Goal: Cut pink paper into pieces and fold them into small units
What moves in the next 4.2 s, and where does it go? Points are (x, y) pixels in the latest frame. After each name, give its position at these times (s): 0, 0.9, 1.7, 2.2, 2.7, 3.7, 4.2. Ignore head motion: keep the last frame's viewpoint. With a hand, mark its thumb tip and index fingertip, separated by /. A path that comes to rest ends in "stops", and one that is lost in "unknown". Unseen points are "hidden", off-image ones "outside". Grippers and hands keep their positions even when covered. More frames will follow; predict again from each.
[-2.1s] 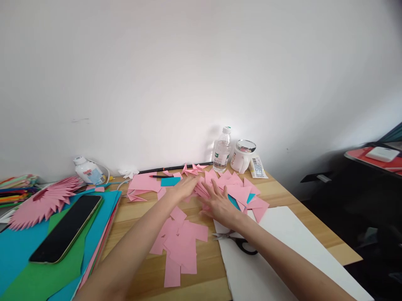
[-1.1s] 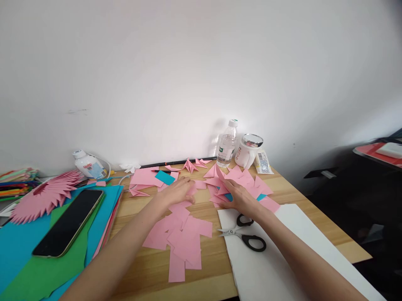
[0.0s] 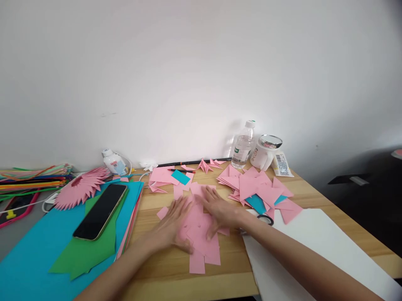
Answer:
bunch of pink paper scraps: (197, 226) (192, 226) (191, 224) (187, 223) (187, 225) (194, 230) (196, 232)
small blue paper scrap: (181, 177) (181, 177) (182, 181) (183, 174) (184, 187) (189, 226) hidden
left hand: (192, 252)/(191, 201) (178, 194)/(182, 193) (170, 183)/(182, 178) (181, 178)/(181, 180) (186, 173)/(185, 168) (189, 248)/(192, 209) (190, 204)/(188, 196)
right hand: (205, 242)/(193, 196) (196, 254)/(190, 224) (198, 244)/(200, 202) (198, 247)/(199, 204) (198, 250)/(195, 209) (197, 265)/(194, 205) (187, 247)/(185, 214)

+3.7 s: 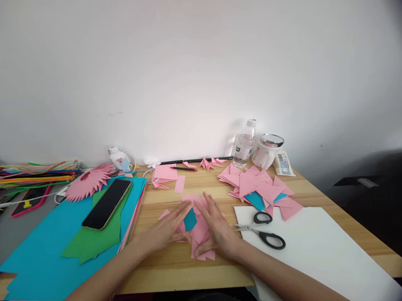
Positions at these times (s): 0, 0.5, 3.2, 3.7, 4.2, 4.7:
bunch of pink paper scraps: (194, 224) (196, 226) (203, 215) (188, 217) (193, 219) (204, 192)
left hand: (189, 240)/(192, 204) (190, 199)/(189, 192) (220, 225)/(226, 212) (178, 187)/(182, 183) (180, 188)/(184, 186) (182, 188)/(185, 188)
right hand: (196, 257)/(195, 201) (187, 240)/(186, 209) unknown

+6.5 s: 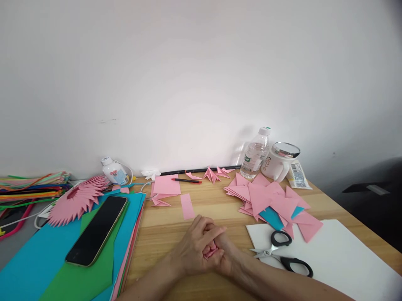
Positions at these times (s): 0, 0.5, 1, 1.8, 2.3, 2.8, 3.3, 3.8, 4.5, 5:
bunch of pink paper scraps: (210, 250) (213, 249) (211, 234) (213, 224) (230, 218) (221, 223) (229, 228) (214, 248) (214, 272) (210, 293)
left hand: (222, 253)/(228, 230) (227, 267)/(233, 236) (201, 223)/(193, 195) (200, 223)/(204, 218) (183, 215)/(189, 206) outside outside (219, 234)/(223, 223) (212, 236)/(215, 258) (214, 265)/(222, 291)

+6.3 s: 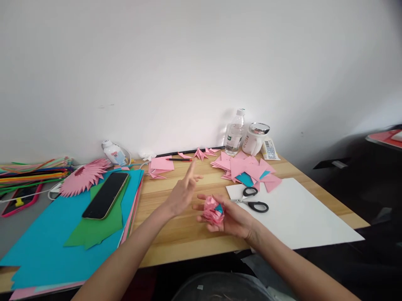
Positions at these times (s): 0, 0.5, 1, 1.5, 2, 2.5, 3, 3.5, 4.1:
black-handled scissors: (250, 200) (250, 200) (250, 200) (240, 192) (220, 196) (222, 195) (186, 197) (154, 193) (154, 193)
pile of pink and blue paper triangles: (246, 171) (246, 171) (246, 171) (246, 171) (246, 171) (238, 170) (232, 170) (215, 175) (205, 177)
large white paper stack: (287, 213) (287, 213) (287, 213) (287, 213) (287, 213) (287, 213) (287, 213) (287, 213) (279, 216)
left hand: (192, 179)/(200, 164) (190, 180)/(192, 185) (167, 178)/(169, 180) (157, 177)/(163, 178) (177, 180)/(183, 182) (222, 206)/(221, 183) (178, 194)/(187, 192) (202, 196)/(203, 175) (211, 186)/(214, 178)
right hand: (216, 199)/(203, 205) (258, 283)/(247, 286) (244, 271)/(240, 287) (235, 198)/(230, 201) (222, 173)/(221, 170) unknown

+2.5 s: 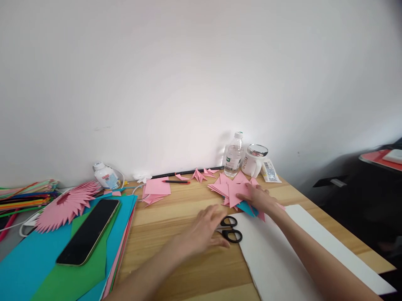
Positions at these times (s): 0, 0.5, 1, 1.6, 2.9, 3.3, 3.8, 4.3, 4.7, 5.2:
black-handled scissors: (227, 229) (186, 230) (148, 225) stops
pile of pink and blue paper triangles: (242, 195) (235, 195) (217, 201) (207, 207) (193, 224) (194, 232) stops
large white paper stack: (298, 253) (298, 253) (298, 253) (295, 259) (311, 252) stops
creased pink paper square: hidden hidden hidden hidden (210, 186) (215, 191) (196, 197) (191, 201) (181, 194) (189, 199)
creased pink paper square: hidden hidden hidden hidden hidden hidden hidden hidden (222, 214) (204, 184)
left hand: (228, 245)/(226, 214) (177, 228)/(187, 224) (204, 230)/(204, 204) (215, 219)/(218, 208) (224, 279)/(225, 263) (203, 211)/(199, 204) (197, 201)/(195, 191) (184, 191)/(185, 194) (174, 187)/(175, 192) (186, 188)/(184, 194)

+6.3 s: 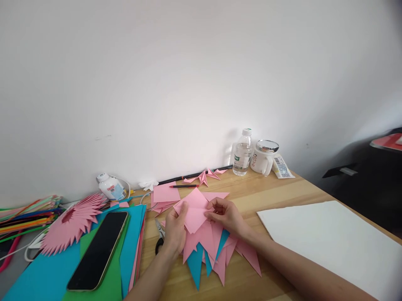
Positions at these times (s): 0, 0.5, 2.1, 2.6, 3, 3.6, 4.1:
creased pink paper square: (182, 208) (186, 203) (193, 209) (169, 200) (172, 201) (170, 199) (189, 199)
creased pink paper square: (195, 210) (188, 202) hidden hidden hidden hidden hidden
creased pink paper square: (217, 196) (215, 198) (203, 214) (173, 199) (175, 201) (173, 199) (193, 196)
creased pink paper square: hidden hidden hidden (189, 234) (189, 234) (201, 217) (196, 214)
left hand: (188, 203)/(191, 201) (189, 209)/(188, 197) (196, 212)/(191, 198) (169, 205)/(163, 193) (174, 207)/(169, 195) (170, 206)/(162, 193) (189, 210)/(187, 197)
right hand: (205, 213)/(210, 211) (226, 196)/(221, 196) (210, 207)/(219, 215) (223, 230)/(206, 241) (207, 224)/(201, 225) (211, 210)/(214, 217) (213, 216)/(210, 219)

